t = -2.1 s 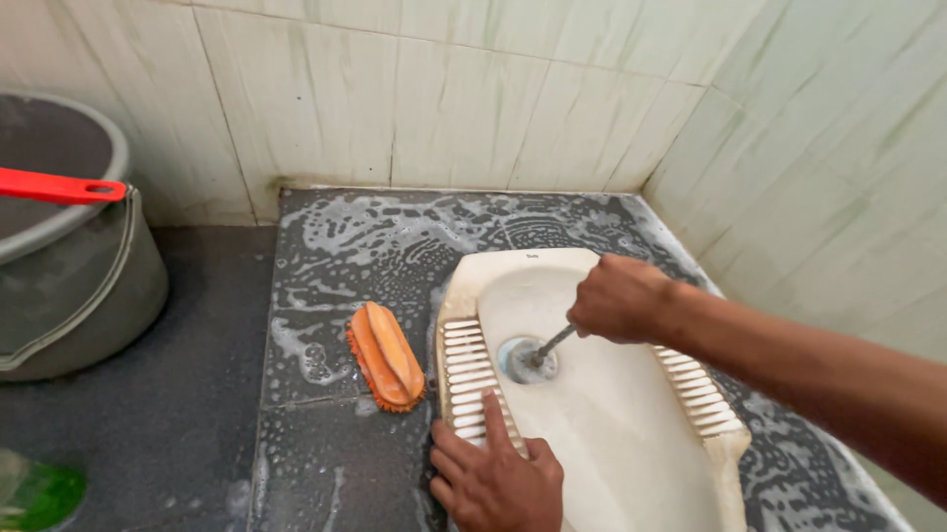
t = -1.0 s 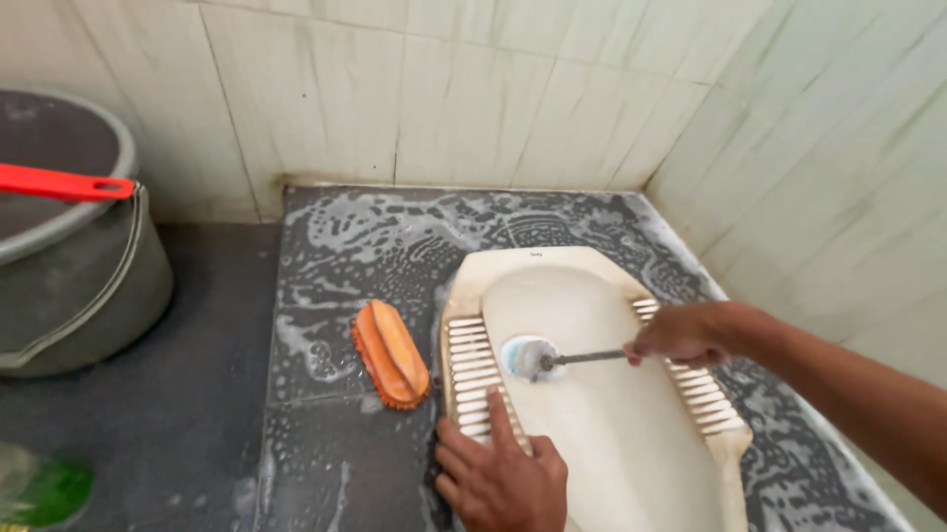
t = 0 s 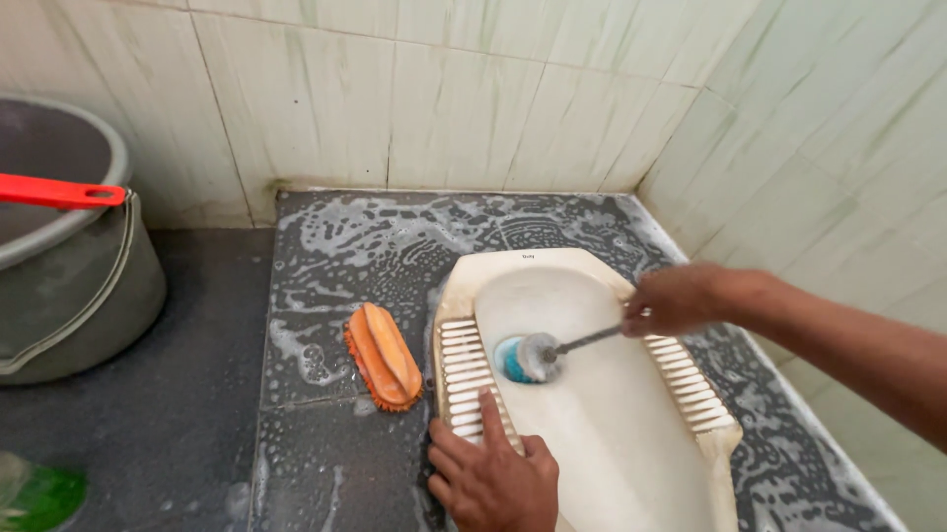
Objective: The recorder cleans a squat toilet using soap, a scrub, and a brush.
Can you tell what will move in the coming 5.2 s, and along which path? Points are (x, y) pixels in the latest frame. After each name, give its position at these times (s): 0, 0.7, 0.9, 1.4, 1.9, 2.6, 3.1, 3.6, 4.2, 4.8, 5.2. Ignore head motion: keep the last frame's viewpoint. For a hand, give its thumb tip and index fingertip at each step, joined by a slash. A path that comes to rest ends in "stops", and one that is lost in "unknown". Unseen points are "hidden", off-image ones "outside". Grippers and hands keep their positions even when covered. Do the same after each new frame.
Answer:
toilet brush with grey handle and blue-grey bristles: (562, 349) (566, 345) (547, 349) (565, 357) (552, 357) (538, 350) (549, 339) (546, 364) (530, 343) (580, 350) (552, 358)
right hand: (621, 332)/(645, 337) (619, 320)/(641, 329) (599, 333)/(615, 323) (630, 343)/(642, 365) (607, 347)/(612, 342) (577, 340)/(592, 331) (599, 313)/(612, 309) (608, 363)/(618, 367) (573, 333)/(582, 323) (656, 348)/(661, 347) (617, 354)/(621, 353)

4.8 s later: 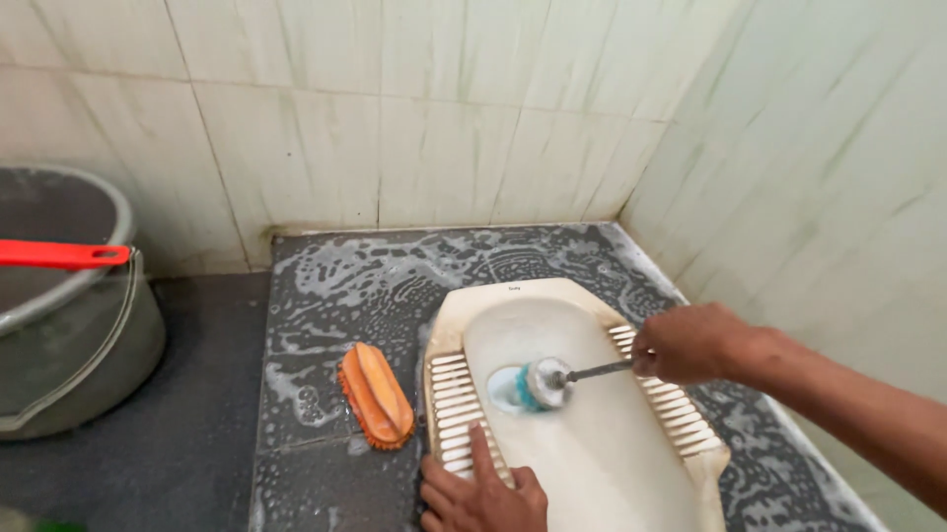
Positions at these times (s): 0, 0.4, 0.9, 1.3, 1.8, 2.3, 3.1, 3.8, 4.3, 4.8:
toilet brush with grey handle and blue-grey bristles: (571, 377) (545, 387) (535, 378) (538, 374) (531, 378) (544, 393) (565, 372) (562, 358) (542, 380) (541, 365)
right hand: (642, 372)/(647, 371) (606, 379)/(610, 379) (594, 360)/(581, 355) (584, 350)/(597, 346) (580, 369)/(596, 365) (600, 396)/(619, 408) (622, 353)/(630, 347) (620, 331)/(628, 326) (610, 364)/(631, 369) (597, 355)/(598, 348)

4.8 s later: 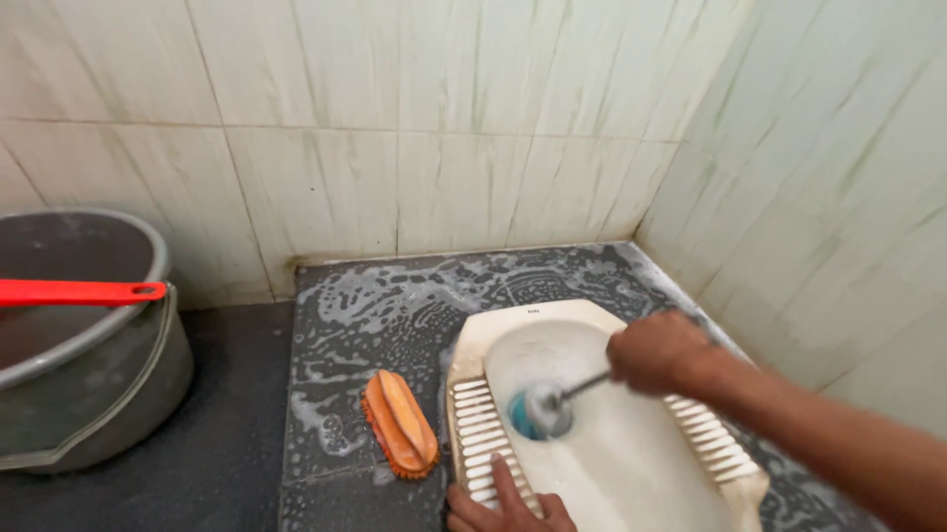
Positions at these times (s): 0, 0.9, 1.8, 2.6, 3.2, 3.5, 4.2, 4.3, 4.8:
toilet brush with grey handle and blue-grey bristles: (564, 396) (556, 382) (596, 371) (574, 410) (575, 421) (580, 413) (635, 374) (599, 383) (602, 368)
right hand: (620, 386)/(621, 378) (607, 375)/(623, 365) (645, 354)/(658, 345) (639, 397)/(653, 384) (632, 419)/(647, 406) (647, 402)/(656, 392) (693, 391)/(709, 396) (685, 377)/(696, 381) (657, 390)/(666, 384)

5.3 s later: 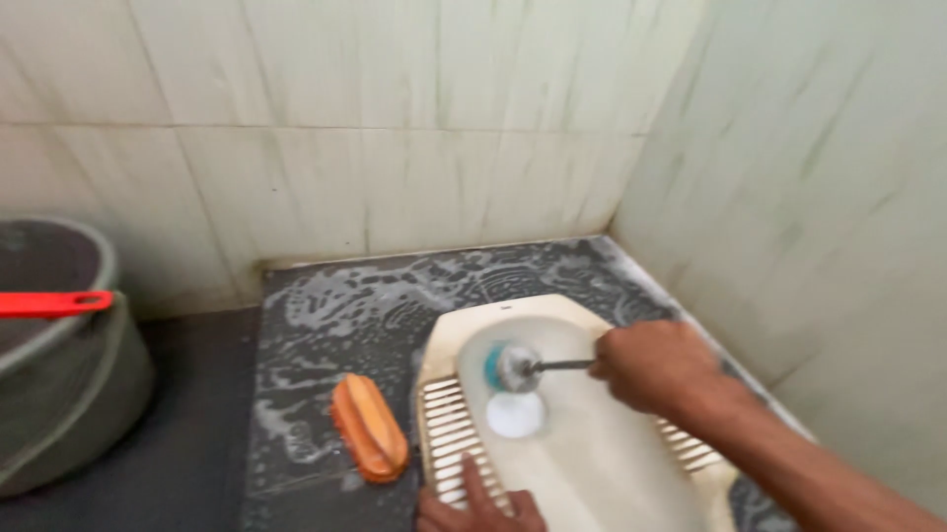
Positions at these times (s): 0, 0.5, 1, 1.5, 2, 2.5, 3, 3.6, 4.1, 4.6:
toilet brush with grey handle and blue-grey bristles: (539, 366) (524, 405) (530, 425) (606, 439) (617, 463) (599, 460) (633, 439) (624, 417) (623, 414) (633, 455)
right hand: (592, 385)/(605, 380) (564, 407)/(585, 398) (586, 447)/(607, 446) (675, 454)/(690, 457) (693, 484)/(706, 484) (688, 502)/(712, 505) (745, 433)/(748, 443) (716, 430)/(710, 432) (733, 461)/(733, 465) (751, 500)/(746, 497)

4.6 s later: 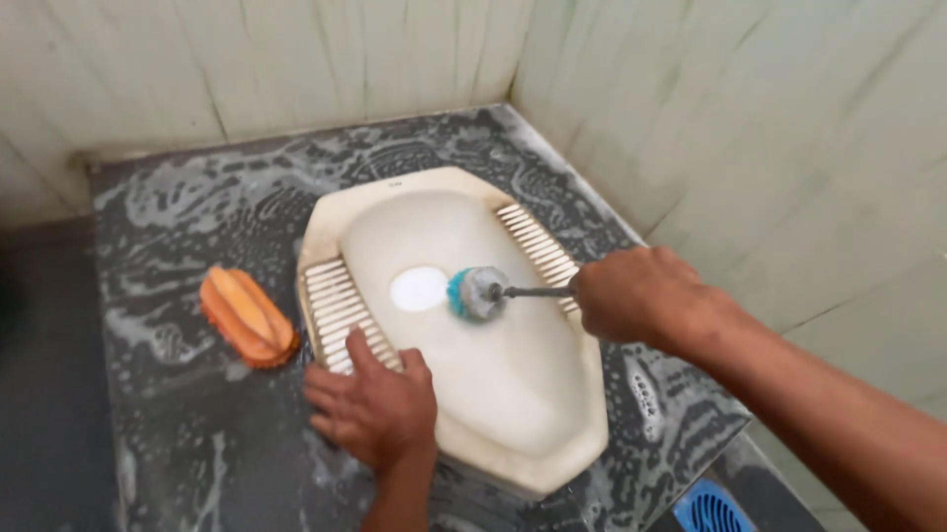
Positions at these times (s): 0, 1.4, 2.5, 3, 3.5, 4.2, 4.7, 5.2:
toilet brush with grey handle and blue-grey bristles: (509, 293) (501, 244) (485, 300) (476, 299) (461, 308) (424, 296) (412, 297) (394, 285)
left hand: (406, 353)/(353, 333) (404, 348)/(354, 320) (399, 352)/(353, 323) (401, 352)/(354, 324) (406, 352)/(353, 323) (405, 349)/(346, 316) stops
right hand: (608, 312)/(607, 313) (595, 279)/(592, 281) (554, 342)/(554, 346) (551, 333)/(556, 338) (531, 336)/(515, 321) (479, 340)/(468, 326) (460, 353)/(449, 329) (447, 345)/(436, 317)

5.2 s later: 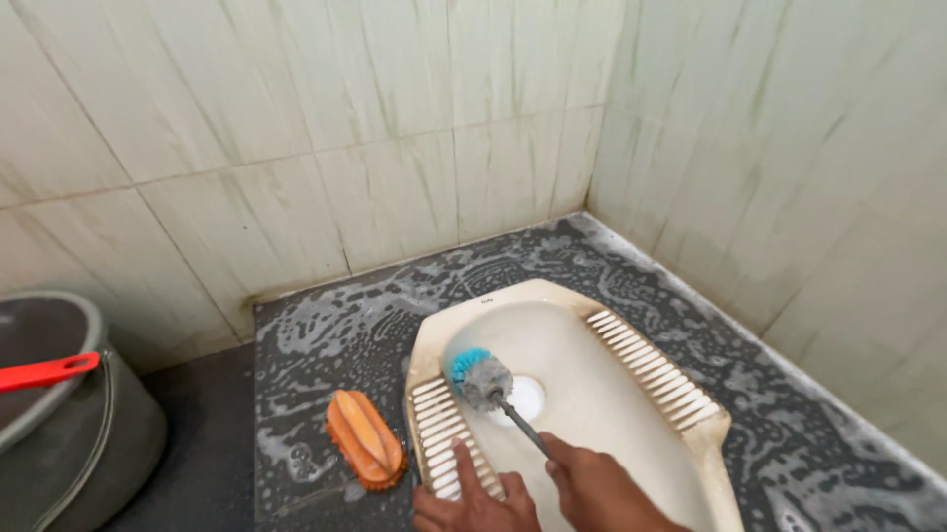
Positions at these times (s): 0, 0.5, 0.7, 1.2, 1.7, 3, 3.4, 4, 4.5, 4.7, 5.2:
toilet brush with grey handle and blue-grey bristles: (505, 406) (509, 404) (526, 427) (515, 417) (504, 393) (516, 427) (562, 449) (609, 416) (571, 435) (613, 430) (597, 454)
right hand: (560, 472)/(546, 440) (565, 476)/(554, 442) (589, 501)/(578, 467) (575, 490)/(564, 451) (549, 461)/(543, 431) (564, 489)/(554, 469) (641, 497)/(620, 468) (665, 480)/(642, 448) (638, 484)/(622, 454) (663, 485)/(641, 450) (667, 500)/(648, 471)

